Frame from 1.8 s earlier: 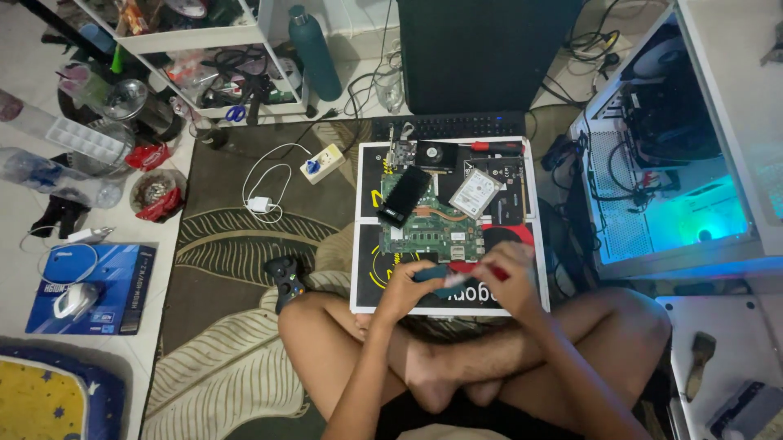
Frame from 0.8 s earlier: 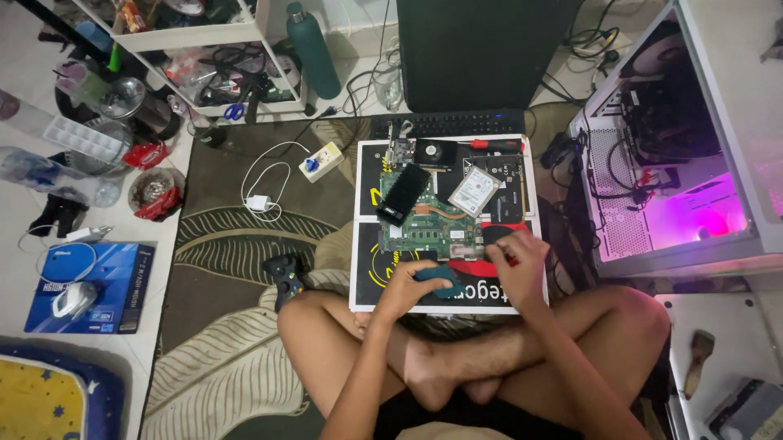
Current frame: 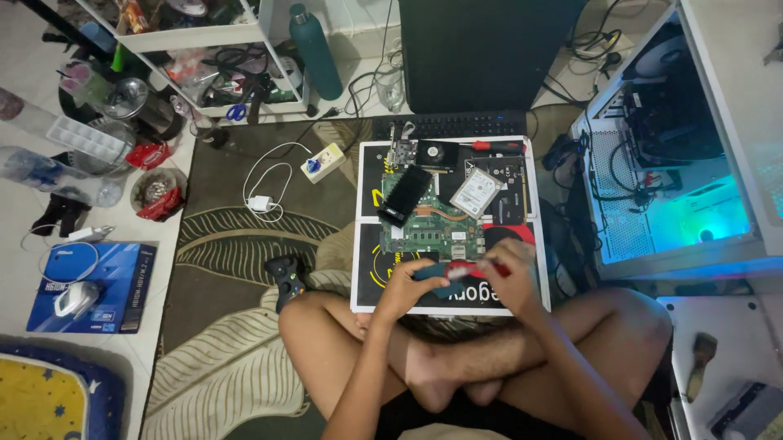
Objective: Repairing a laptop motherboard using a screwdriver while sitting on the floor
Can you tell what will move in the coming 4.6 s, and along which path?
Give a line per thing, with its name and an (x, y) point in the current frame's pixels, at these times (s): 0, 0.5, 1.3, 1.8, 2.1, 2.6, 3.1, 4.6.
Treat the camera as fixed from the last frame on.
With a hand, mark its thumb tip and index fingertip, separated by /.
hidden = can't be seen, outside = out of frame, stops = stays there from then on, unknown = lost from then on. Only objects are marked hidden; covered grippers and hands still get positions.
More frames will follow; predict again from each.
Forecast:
small teal circuit board: (438, 279) (436, 277) (431, 261) (443, 257) (439, 260) (439, 262) (439, 264) (438, 273)
small red-handled brush: (485, 268) (489, 253) (466, 272) (469, 286) (464, 280) (465, 259) (464, 260) (455, 271)
left hand: (448, 284)/(442, 275) (448, 281)/(441, 273) (425, 256)/(423, 245) (418, 239)/(441, 227) (417, 245)/(440, 231) (398, 243)/(439, 229) (404, 242)/(445, 228) (398, 246)/(459, 248)
right hand: (476, 261)/(486, 263) (488, 247)/(498, 254) (473, 285)/(468, 275) (488, 301)/(484, 291) (481, 292)/(484, 294) (477, 275)/(484, 282) (479, 276)/(487, 277) (469, 285)/(468, 279)

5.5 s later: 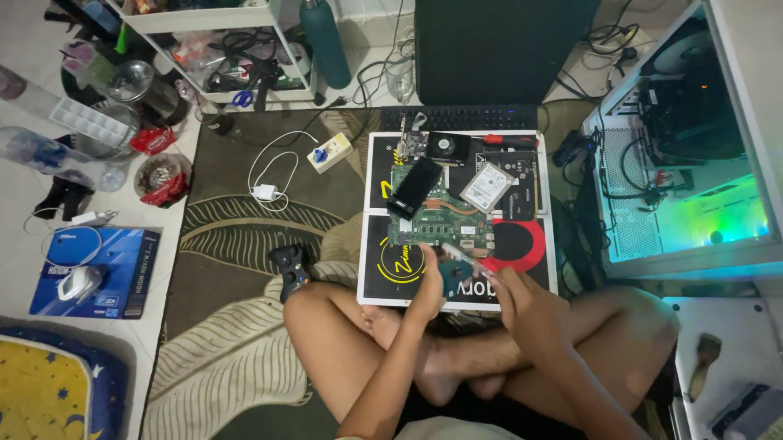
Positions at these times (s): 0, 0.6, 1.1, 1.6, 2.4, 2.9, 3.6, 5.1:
small teal circuit board: (454, 271) (465, 291) (464, 293) (464, 293) (466, 293) (466, 291) (445, 266) (445, 272)
small red-handled brush: (477, 263) (489, 276) (505, 257) (502, 256) (490, 272) (485, 263) (484, 270) (477, 258)
left hand: (444, 231)/(455, 241) (461, 245)/(485, 268) (465, 263)/(487, 287) (469, 264)/(492, 287) (456, 263)/(462, 275) (453, 261)/(462, 271) (404, 235)/(467, 232) (418, 237)/(459, 231)
right hand: (492, 283)/(499, 283) (492, 272)/(502, 274) (509, 243)/(523, 255) (505, 248)/(524, 253) (486, 260)/(501, 264) (481, 254)/(499, 258) (506, 289)/(487, 266) (497, 283)/(477, 260)

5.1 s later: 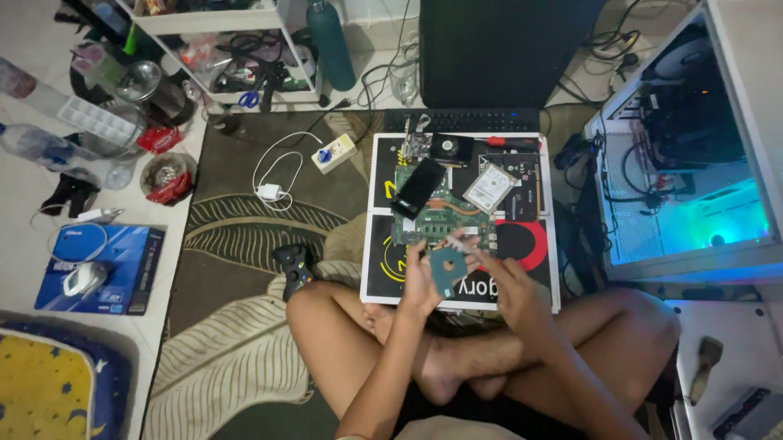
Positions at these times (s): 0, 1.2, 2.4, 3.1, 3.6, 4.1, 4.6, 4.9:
small red-handled brush: (480, 257) (489, 265) (470, 256) (488, 262) (479, 275) (478, 280) (491, 260) (482, 272)
left hand: (421, 235)/(462, 230) (412, 224)/(467, 236) (406, 226)/(473, 234) (407, 225)/(461, 216) (406, 227)/(452, 221) (408, 226)/(441, 240) (407, 222)/(451, 234) (421, 225)/(463, 237)
right hand: (498, 281)/(480, 259) (509, 287)/(500, 282) (480, 272)/(484, 271) (495, 281)/(497, 278) (501, 296)/(500, 285) (507, 295)/(494, 281) (504, 279)/(499, 269) (505, 298)/(486, 283)

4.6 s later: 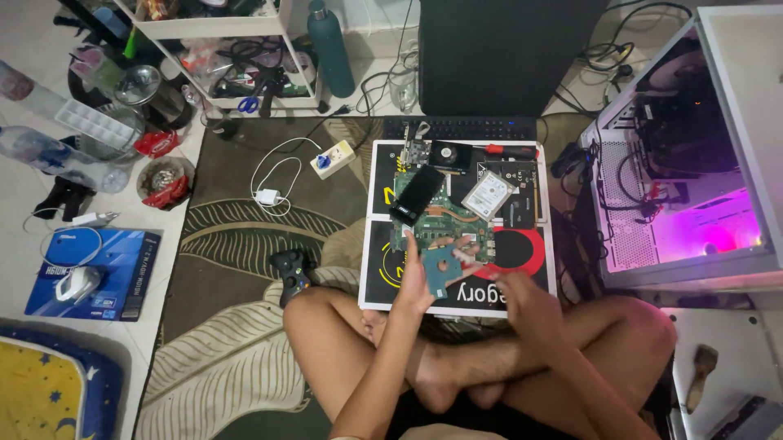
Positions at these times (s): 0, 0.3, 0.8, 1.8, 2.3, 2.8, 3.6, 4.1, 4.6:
small teal circuit board: (442, 268) (446, 272) (444, 274) (446, 271) (447, 279) (442, 274) (452, 276) (478, 259) (455, 261)
small red-handled brush: (489, 269) (480, 281) (475, 276) (468, 280) (467, 274) (463, 300) (483, 258) (507, 238) (510, 242)
left hand: (406, 230)/(450, 243) (420, 233)/(461, 245) (416, 233)/(463, 238) (399, 236)/(461, 232) (400, 238)/(465, 236) (404, 239)/(449, 232) (445, 247)/(454, 233) (473, 262)/(474, 251) (453, 248)/(453, 238)
right hand: (502, 287)/(496, 277) (503, 306)/(484, 292) (488, 298)/(490, 291) (474, 295)/(474, 290) (482, 294)/(477, 284) (484, 318)/(472, 308) (484, 268)/(485, 264) (491, 261)/(494, 263) (517, 248)/(511, 239)

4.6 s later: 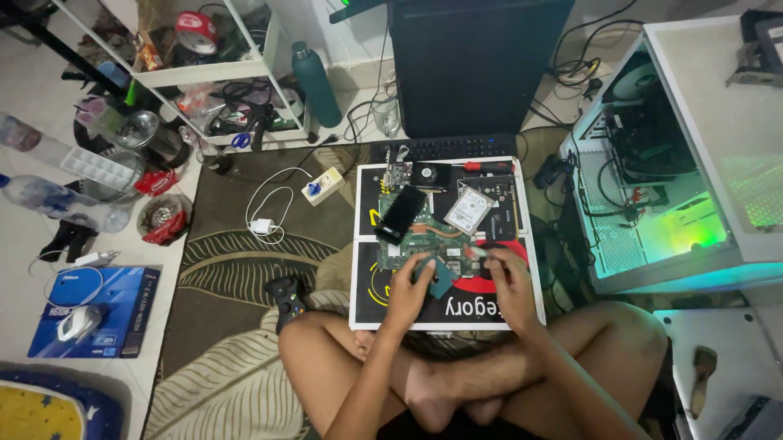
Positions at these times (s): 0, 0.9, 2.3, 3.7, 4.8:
small teal circuit board: (436, 276) (427, 297) stops
small red-handled brush: (488, 254) (483, 273) (465, 293) (476, 285) (466, 293)
left hand: (433, 264)/(433, 254) (434, 272)/(436, 284) (432, 270)/(422, 297) (425, 264)/(415, 294) (426, 265)/(416, 294)
right hand: (495, 260)/(489, 252) (470, 267)/(481, 273) (449, 293)/(465, 289) (464, 275)/(473, 282) (452, 292)/(466, 289)

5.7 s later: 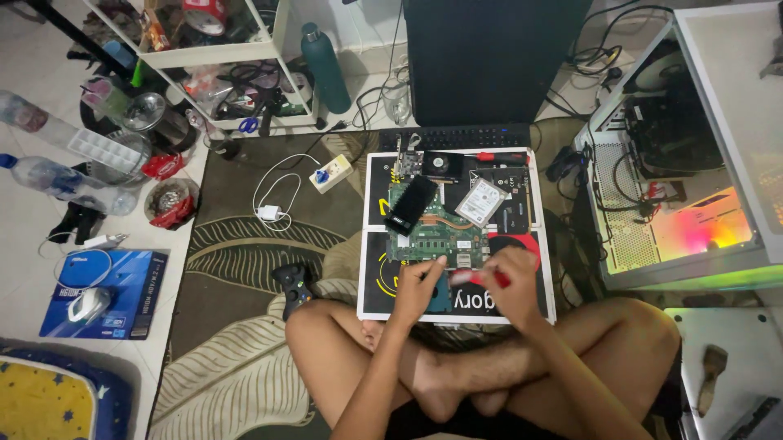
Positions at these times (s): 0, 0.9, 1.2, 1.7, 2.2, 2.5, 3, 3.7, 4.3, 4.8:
small teal circuit board: (437, 292) (436, 292) (435, 292) (430, 288) (446, 288) (424, 267) (443, 253) (449, 268) stops
small red-handled brush: (487, 276) (490, 261) (491, 269) (491, 262) (467, 311) (489, 292) (483, 267) (474, 279) (483, 270) (481, 273)
left hand: (443, 260)/(433, 287) (441, 258)/(429, 287) (440, 259)/(429, 287) (429, 254)/(422, 282) (444, 262)/(441, 270) (436, 257)/(427, 258) (446, 267)/(441, 246) (459, 290)/(446, 256) (462, 292)/(452, 256) (462, 292)/(455, 259)
right hand: (476, 268)/(486, 270) (480, 260)/(491, 261) (484, 263)/(490, 271) (488, 256)/(491, 265) (447, 308)/(460, 290) (478, 270)/(486, 274) (495, 273)/(487, 256) (477, 291)/(475, 288) (486, 275)/(487, 271) (485, 276)/(487, 278)

